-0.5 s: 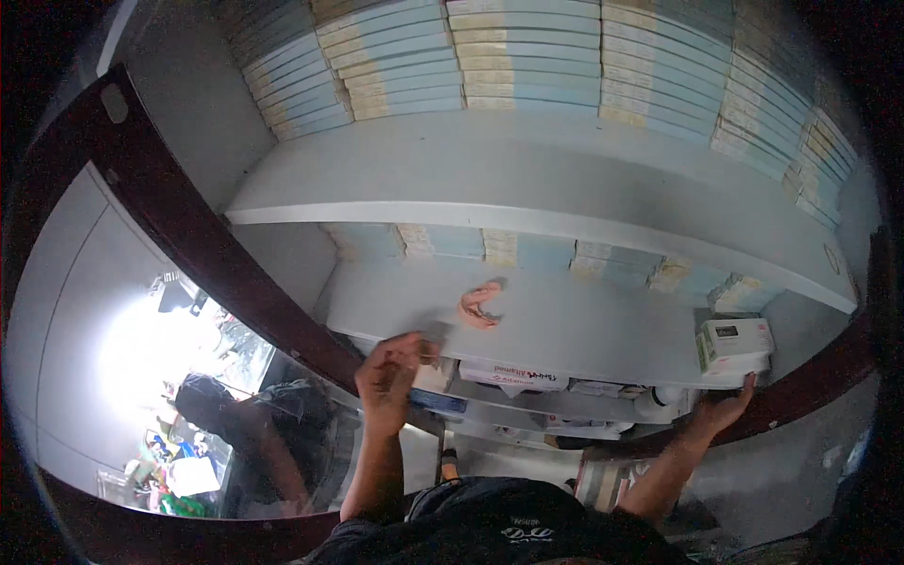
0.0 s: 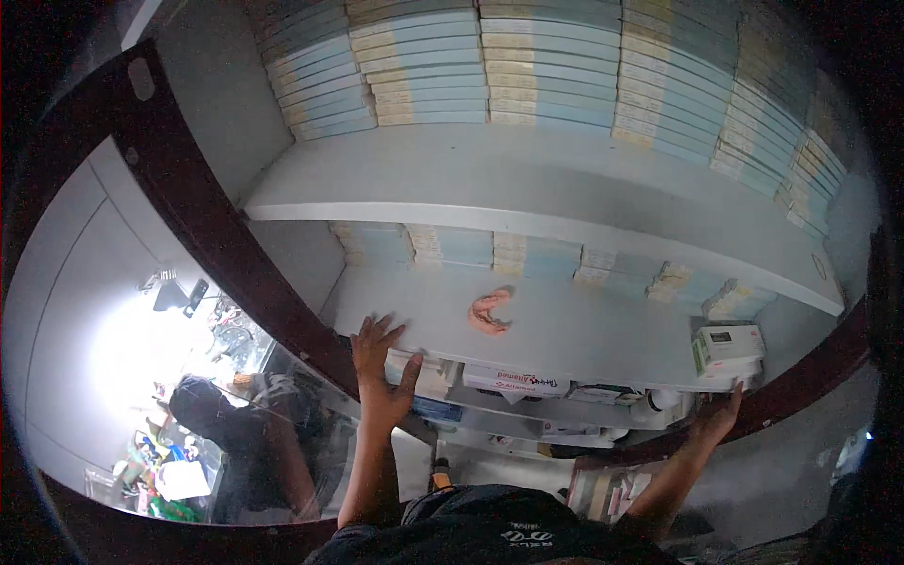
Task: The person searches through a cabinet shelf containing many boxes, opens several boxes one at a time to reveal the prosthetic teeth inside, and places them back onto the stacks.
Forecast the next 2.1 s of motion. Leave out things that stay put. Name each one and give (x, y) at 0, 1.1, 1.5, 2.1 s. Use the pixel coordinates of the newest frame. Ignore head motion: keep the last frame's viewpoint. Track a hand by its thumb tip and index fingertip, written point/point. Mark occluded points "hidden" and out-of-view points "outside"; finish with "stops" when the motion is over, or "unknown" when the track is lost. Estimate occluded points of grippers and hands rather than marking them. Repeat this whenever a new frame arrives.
right hand: (742, 383)/(731, 369) (730, 405)/(725, 391) (728, 409)/(725, 394) (728, 408)/(719, 398)

